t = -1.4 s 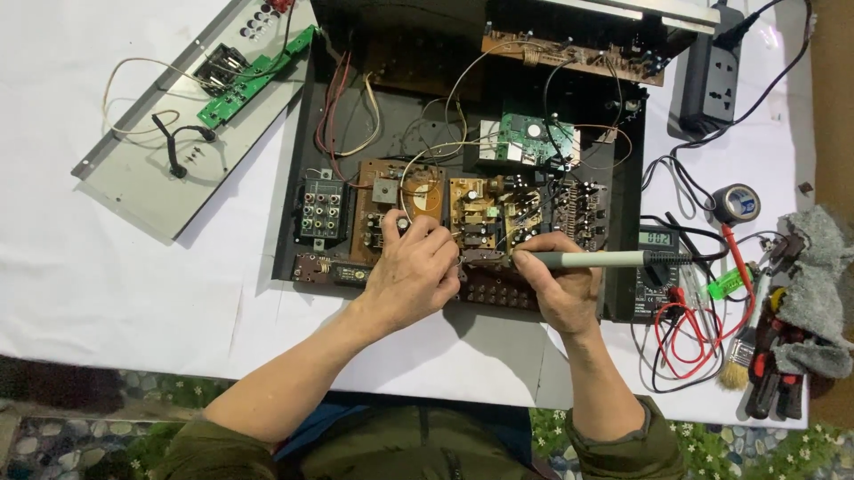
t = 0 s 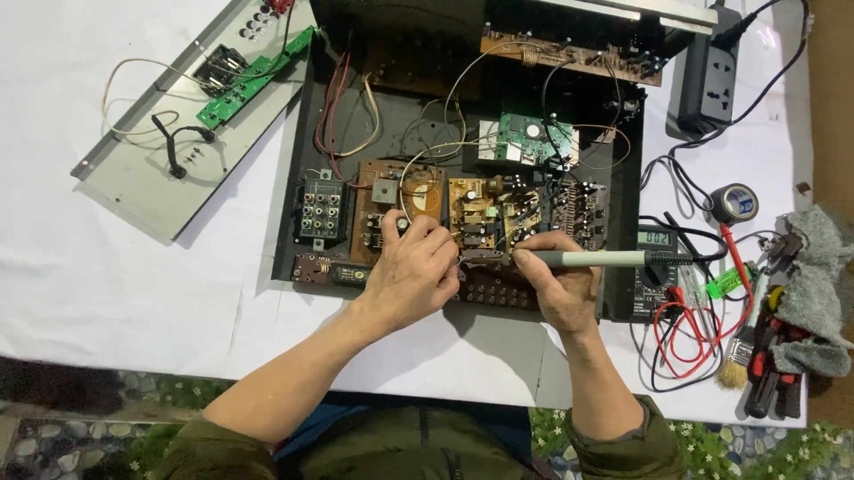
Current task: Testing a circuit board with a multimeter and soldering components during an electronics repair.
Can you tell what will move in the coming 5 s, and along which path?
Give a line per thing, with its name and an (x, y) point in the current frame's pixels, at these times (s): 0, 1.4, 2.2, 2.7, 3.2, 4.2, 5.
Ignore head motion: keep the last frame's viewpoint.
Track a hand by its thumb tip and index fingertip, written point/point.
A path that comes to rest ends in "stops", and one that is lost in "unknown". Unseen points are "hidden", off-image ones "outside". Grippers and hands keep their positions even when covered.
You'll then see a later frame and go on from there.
grey-handled soldering iron: (587, 259) (586, 258) (587, 258) (589, 259) (589, 258) (606, 264) (605, 261)
right hand: (514, 249)/(517, 245) (516, 247)/(517, 246) (516, 246)/(520, 243) (516, 247)/(519, 244) (515, 248)/(518, 243) (535, 244)/(534, 248) (536, 242)/(536, 249)

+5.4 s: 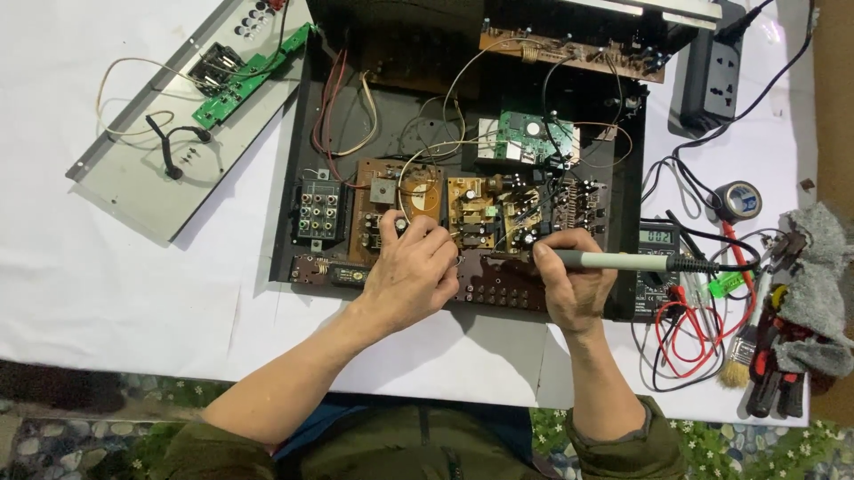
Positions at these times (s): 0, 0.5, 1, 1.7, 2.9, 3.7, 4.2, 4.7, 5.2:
grey-handled soldering iron: (606, 260) (612, 258) (613, 258) (610, 258) (611, 258) (585, 267) stops
right hand: (539, 241)/(538, 247) (540, 243)/(540, 249) (543, 243)/(543, 250) (540, 241)/(538, 247) (542, 241)/(541, 248) (513, 249)/(514, 250) stops

